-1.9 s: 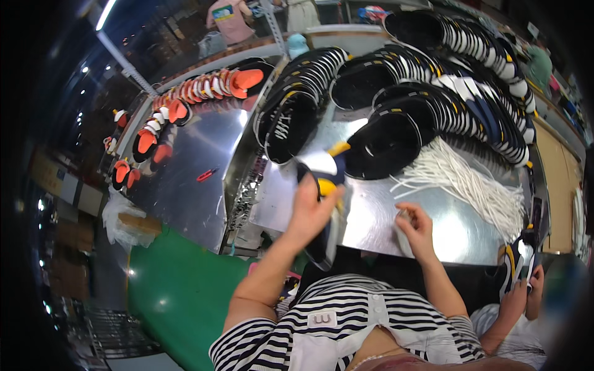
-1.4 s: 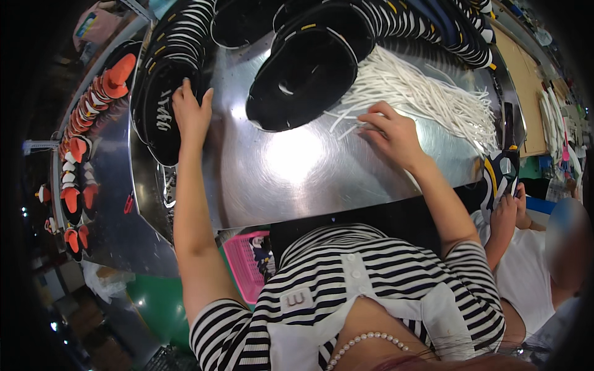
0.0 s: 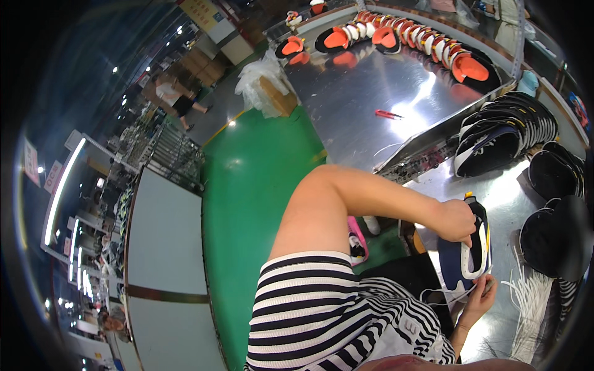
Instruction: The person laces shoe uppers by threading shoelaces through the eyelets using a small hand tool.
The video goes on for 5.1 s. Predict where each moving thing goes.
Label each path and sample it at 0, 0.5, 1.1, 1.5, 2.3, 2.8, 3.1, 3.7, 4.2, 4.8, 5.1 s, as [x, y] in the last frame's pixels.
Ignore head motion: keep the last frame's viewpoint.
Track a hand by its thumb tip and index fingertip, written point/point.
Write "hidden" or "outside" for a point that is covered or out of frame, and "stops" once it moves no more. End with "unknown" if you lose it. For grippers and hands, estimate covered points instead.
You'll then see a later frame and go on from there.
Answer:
navy and white shoe upper: [464, 252] [468, 255] [475, 251] [469, 251] [476, 257] [495, 253] [505, 235] [468, 258] [464, 255] [466, 259] [469, 259]
white shoelace: [450, 297] [480, 285] [473, 292] [469, 293] [476, 289] [493, 282] [480, 289] [485, 291] [480, 283] [479, 285] [488, 277]
small lacing hook tool: hidden [499, 285] [489, 290] [486, 292] [516, 294] [492, 296] [429, 344] [500, 294] [502, 286] [471, 295] [476, 291]
left hand: [462, 247]/[462, 231] [496, 250]/[483, 264] [488, 269]/[491, 267] [482, 276]/[484, 273] [486, 270]/[481, 264] [482, 273]/[489, 267] [508, 244]/[514, 232] [460, 270]/[468, 261] [475, 276]/[474, 268] [468, 281]/[472, 276] [470, 277]/[479, 276]
right hand: [483, 275]/[481, 277] [496, 274]/[494, 272] [486, 283]/[484, 282] [486, 291]/[487, 288] [512, 284]/[513, 283] [487, 285]/[478, 292] [426, 340]/[429, 343] [493, 288]/[495, 281] [502, 281]/[507, 278] [473, 295]/[474, 297] [473, 293]/[477, 292]

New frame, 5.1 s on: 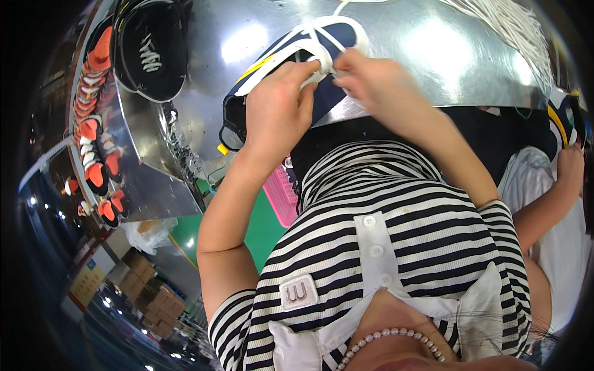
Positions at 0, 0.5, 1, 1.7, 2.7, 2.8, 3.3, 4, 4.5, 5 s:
navy and white shoe upper: [292, 76] [292, 83] [301, 79] [320, 72] [314, 73] [310, 74] [309, 71] [312, 73] [309, 81] [309, 83]
white shoelace: [322, 51] [335, 103] [334, 92] [240, 85] [357, 69] [354, 73] [349, 80] [348, 83] [337, 86] [342, 86]
small lacing hook tool: [342, 73] [385, 32] [387, 31] [421, 37] [370, 35] [360, 39] [344, 53] [352, 58] hidden hidden
left hand: [311, 85]/[314, 69] [314, 89]/[319, 97] [310, 73]/[309, 70] [133, 152]/[132, 154] [299, 38]/[320, 62] [314, 36]/[330, 58] [319, 57]/[320, 65] [319, 60]/[320, 63] [307, 71]/[312, 82] [317, 80]/[318, 70]
right hand: [342, 80]/[345, 71] [347, 58]/[364, 24] [349, 45]/[370, 27] [398, 45]/[404, 35] [340, 48]/[341, 29] [332, 51]/[338, 26] [326, 64]/[334, 33] [349, 55]/[350, 54] [364, 30]/[365, 32] [328, 38]/[329, 32]

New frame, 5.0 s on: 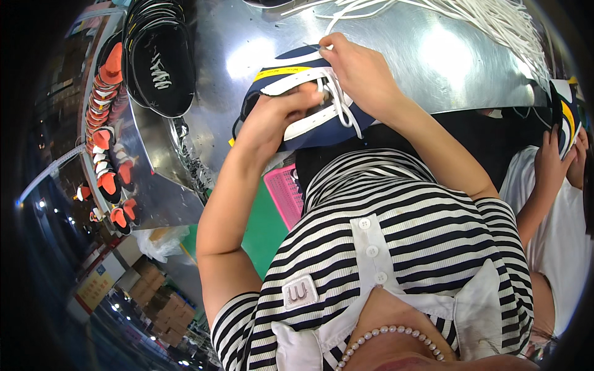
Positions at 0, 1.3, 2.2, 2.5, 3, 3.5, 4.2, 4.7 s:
navy and white shoe upper: [308, 97] [305, 94] [306, 104] [301, 109] [299, 110] [313, 101] [322, 98] [310, 78]
white shoelace: [338, 100] [327, 94] [334, 118] [329, 109] [327, 113] [323, 114] [342, 98] [342, 78]
small lacing hook tool: hidden [334, 108] [339, 86] [332, 71] [340, 94] [366, 75] [399, 52] [375, 105]
left hand: [314, 95]/[316, 85] [325, 115]/[315, 107] [330, 130]/[315, 122] [320, 115]/[274, 83] [311, 100]/[287, 87] [313, 108]/[295, 90] [324, 132]/[306, 99] [326, 100]/[313, 88]
right hand: [324, 55]/[326, 48] [336, 109]/[340, 104] [321, 97]/[317, 88] [310, 87]/[310, 79] [325, 95]/[332, 86] [316, 99]/[316, 86] [382, 51]/[377, 52] [351, 142]/[354, 141]

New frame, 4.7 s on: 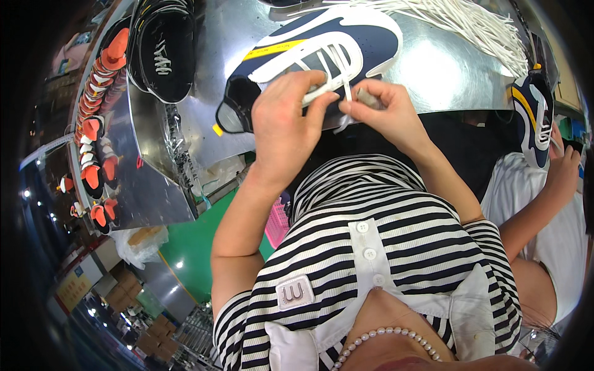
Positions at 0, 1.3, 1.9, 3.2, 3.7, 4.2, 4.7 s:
navy and white shoe upper: [311, 67] [305, 80] [309, 82] [307, 88] [303, 97] [307, 92] [317, 86]
white shoelace: [340, 72] [327, 75] [332, 71] [333, 76] [329, 93] [329, 91] [318, 93]
small lacing hook tool: [368, 98] [347, 73] [355, 96] hidden [331, 58] [334, 78] [332, 80]
left hand: [324, 89]/[313, 76] [335, 93]/[317, 83] [334, 95]/[318, 87] [326, 110]/[317, 102] [321, 81]/[292, 66] [313, 84]/[292, 68] [305, 84]/[292, 66]
right hand: [345, 132]/[348, 133] [333, 76]/[336, 65] [352, 96]/[359, 94] outside [315, 68]/[315, 66] [335, 79]/[339, 77] [323, 87]/[323, 71]

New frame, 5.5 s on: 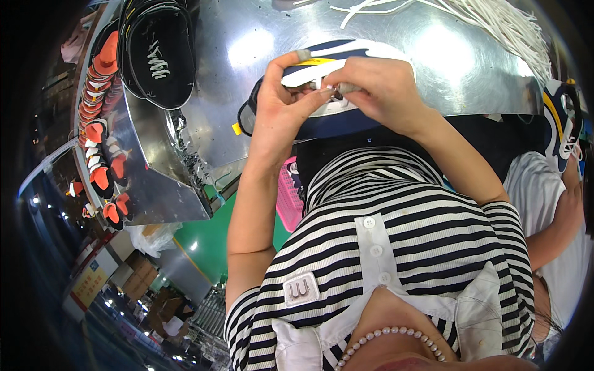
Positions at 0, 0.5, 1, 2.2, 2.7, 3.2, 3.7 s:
navy and white shoe upper: [323, 89] [325, 87] [317, 89] [321, 95] [329, 99] [301, 79] [181, 58]
white shoelace: [332, 93] [338, 91] [328, 98] [335, 92] [333, 102] [334, 82] [161, 68]
small lacing hook tool: [345, 88] [392, 120] [361, 92] [374, 66] [356, 73] [357, 38] [382, 49]
left hand: [328, 88]/[304, 56] [315, 90]/[291, 65] [317, 112]/[306, 101] [338, 121]/[328, 107] [324, 136]/[308, 120] [283, 93]/[263, 70] [198, 18]/[168, 25]
right hand: [341, 88]/[330, 80] [362, 125]/[357, 115] [336, 101]/[338, 101] [354, 77]/[355, 64] [351, 80]/[352, 69] [351, 47]/[352, 47] [371, 53]/[371, 48]

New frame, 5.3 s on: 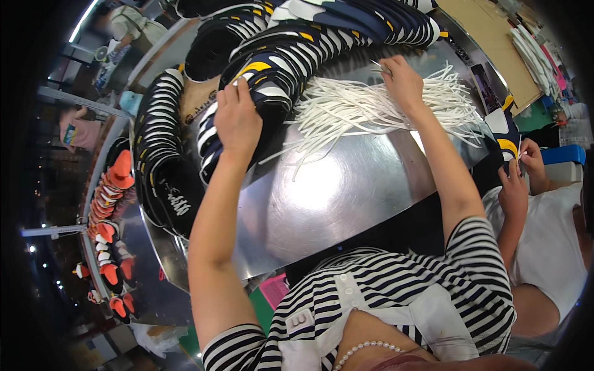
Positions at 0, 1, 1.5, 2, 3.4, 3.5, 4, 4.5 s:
small lacing hook tool: [383, 68] [377, 144] [368, 202] [376, 203] [337, 193] [341, 200] [336, 218] [327, 223]
navy and white shoe upper: hidden [252, 161] [206, 207] [204, 261] [299, 224] [303, 222] [293, 230] [285, 234]
navy and white shoe upper: hidden hidden [250, 157] [252, 177] stops
white shoelace: [417, 139] [382, 202] [354, 244] [358, 247] [333, 222] [333, 226] [330, 236] [320, 237]
stack of nested shoe uppers: [302, 56] [297, 69] [297, 69] [297, 69] hidden hidden hidden hidden
left hand: [243, 105]/[240, 78] [282, 118]/[267, 118] [247, 161]/[228, 159] [231, 261]/[215, 242] [305, 192]/[322, 196] [306, 195]/[324, 198] [311, 220]/[311, 216] [308, 229]/[305, 216]

